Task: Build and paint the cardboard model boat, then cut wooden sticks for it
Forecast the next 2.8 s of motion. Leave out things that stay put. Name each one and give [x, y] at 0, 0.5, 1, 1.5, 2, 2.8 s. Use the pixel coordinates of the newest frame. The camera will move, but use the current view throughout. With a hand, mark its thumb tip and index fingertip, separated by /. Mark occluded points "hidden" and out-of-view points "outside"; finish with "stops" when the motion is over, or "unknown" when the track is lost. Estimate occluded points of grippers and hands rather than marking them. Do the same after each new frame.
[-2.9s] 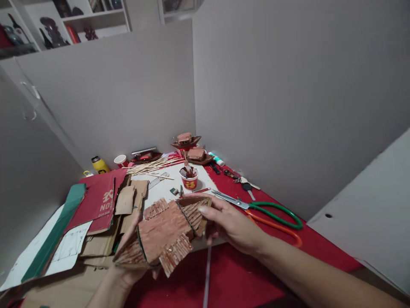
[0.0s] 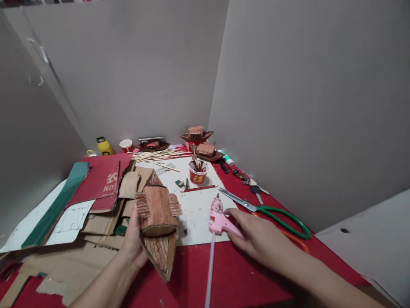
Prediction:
brown cardboard model boat: [158, 216] [168, 229] [178, 236] [180, 237] [181, 236] [179, 239]
pink hot glue gun: [220, 221] [228, 225] [241, 234] [228, 243] [232, 247] [239, 247]
left hand: [148, 205]/[161, 197] [156, 207]/[165, 207] [163, 217]/[167, 210] [169, 215]/[175, 216] [170, 213]/[177, 220] [166, 234]/[160, 227]

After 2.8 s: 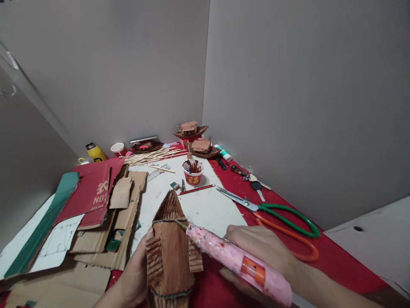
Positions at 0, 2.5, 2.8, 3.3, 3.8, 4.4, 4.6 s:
brown cardboard model boat: [172, 255] [152, 253] [155, 252] [159, 251] [170, 252] [167, 255] [167, 254]
pink hot glue gun: [238, 262] [246, 267] [237, 268] [251, 268] [233, 274] [231, 270] [224, 272]
left hand: [159, 251]/[150, 244] [143, 233]/[155, 230] unknown
right hand: [219, 262]/[235, 264] [229, 272]/[243, 266] [215, 268]/[235, 266] [227, 265]/[241, 263] [209, 274]/[235, 272] [202, 268]/[238, 276] [211, 274]/[230, 281]

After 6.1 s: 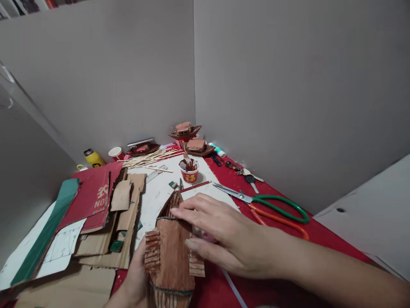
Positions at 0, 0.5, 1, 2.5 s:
left hand: [158, 233]/[166, 234] [160, 232]/[175, 240] [162, 233]/[173, 234] [166, 238]/[160, 242]
right hand: [191, 242]/[172, 215] [182, 238]/[166, 221] [187, 231]/[168, 210] [190, 232]/[171, 228]

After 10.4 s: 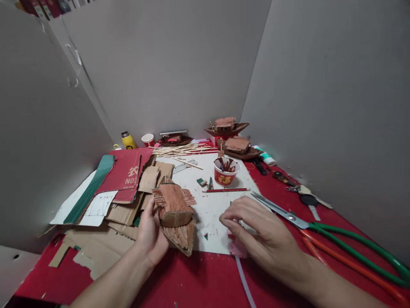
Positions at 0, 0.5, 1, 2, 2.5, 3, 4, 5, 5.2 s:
brown cardboard model boat: [174, 210] [177, 211] [175, 220] hidden hidden [182, 211] [174, 215] [192, 219] [192, 220]
left hand: [161, 196]/[177, 194] [164, 198]/[178, 194] [159, 205]/[168, 198] unknown
right hand: [227, 220]/[224, 226] [235, 230]/[239, 249] [234, 235]/[221, 232] [241, 211]/[236, 197] [228, 212]/[219, 186] [227, 206]/[225, 201] [220, 214]/[226, 224] [203, 228]/[203, 189] [201, 228]/[202, 189]

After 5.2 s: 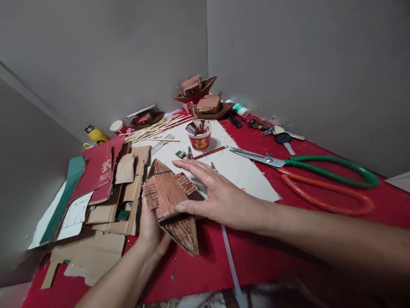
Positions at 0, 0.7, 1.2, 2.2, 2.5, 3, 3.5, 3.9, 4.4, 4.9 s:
brown cardboard model boat: [169, 199] [166, 198] [151, 197] [154, 197] [156, 196] [152, 195] [152, 194] [153, 194] [147, 192] [148, 192]
left hand: [152, 183]/[172, 176] [151, 184]/[169, 178] [142, 191]/[158, 179] [141, 188]/[156, 178] [142, 186]/[154, 176] [138, 186]/[153, 176] [137, 188]/[154, 177] [139, 188]/[153, 178] [135, 187]/[150, 176] [141, 186]/[152, 182]
right hand: [176, 204]/[171, 164] [180, 191]/[174, 166] [202, 166]/[212, 188] [188, 186]/[198, 201] [191, 180]/[200, 203] [192, 187]/[197, 193] [187, 195]/[198, 208] [189, 203]/[200, 214] [185, 204]/[196, 210] [188, 201]/[199, 207]

